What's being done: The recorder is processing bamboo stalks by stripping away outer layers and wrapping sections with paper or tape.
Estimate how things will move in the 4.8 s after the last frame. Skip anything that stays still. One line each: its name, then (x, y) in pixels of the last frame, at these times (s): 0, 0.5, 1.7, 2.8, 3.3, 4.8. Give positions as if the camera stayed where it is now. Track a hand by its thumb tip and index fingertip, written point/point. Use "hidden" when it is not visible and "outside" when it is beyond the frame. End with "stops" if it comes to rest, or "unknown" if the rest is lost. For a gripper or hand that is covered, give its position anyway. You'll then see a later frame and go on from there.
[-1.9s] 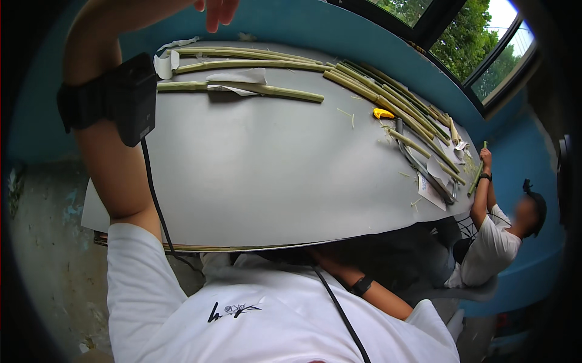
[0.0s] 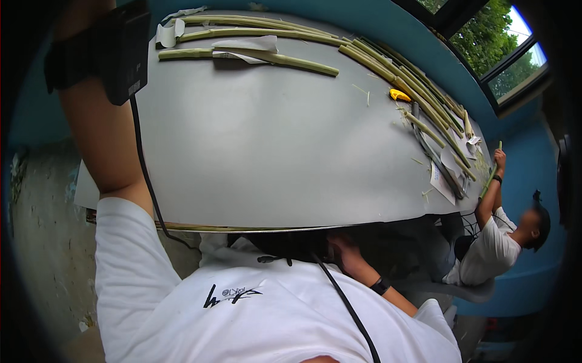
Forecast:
right hand: (330, 236)/(326, 233) (318, 247)/(317, 231) (317, 227)/(314, 217) (314, 224)/(316, 211) (312, 220)/(312, 211) (317, 223)/(317, 213)

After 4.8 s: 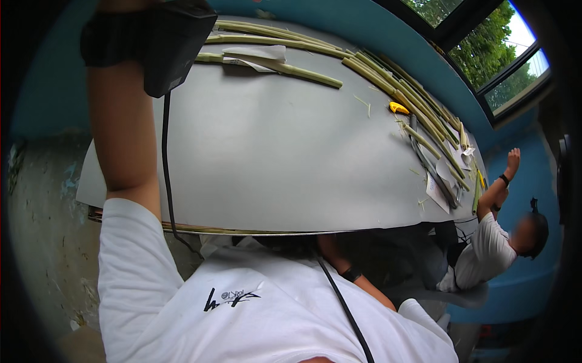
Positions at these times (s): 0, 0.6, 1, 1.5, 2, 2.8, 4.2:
left hand: outside outside outside outside outside (310, 64)/(253, 46) (242, 223)/(236, 202)
right hand: (314, 230)/(313, 221) (313, 228)/(311, 220) (319, 230)/(320, 222) (314, 237)/(311, 225) (314, 233)/(312, 222) (310, 251)/(312, 243) (324, 278)/(323, 268)

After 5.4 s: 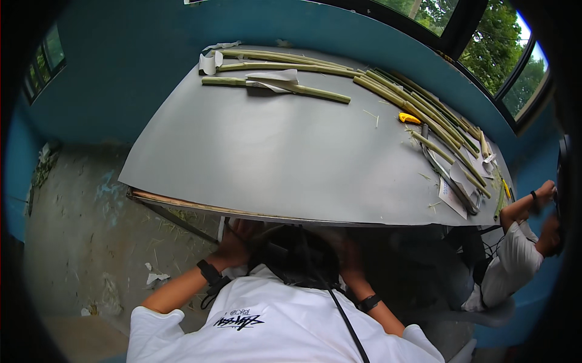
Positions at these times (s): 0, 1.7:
left hand: (257, 246)/(270, 227) (234, 271)/(225, 266)
right hand: (337, 256)/(341, 239) (333, 243)/(335, 236)

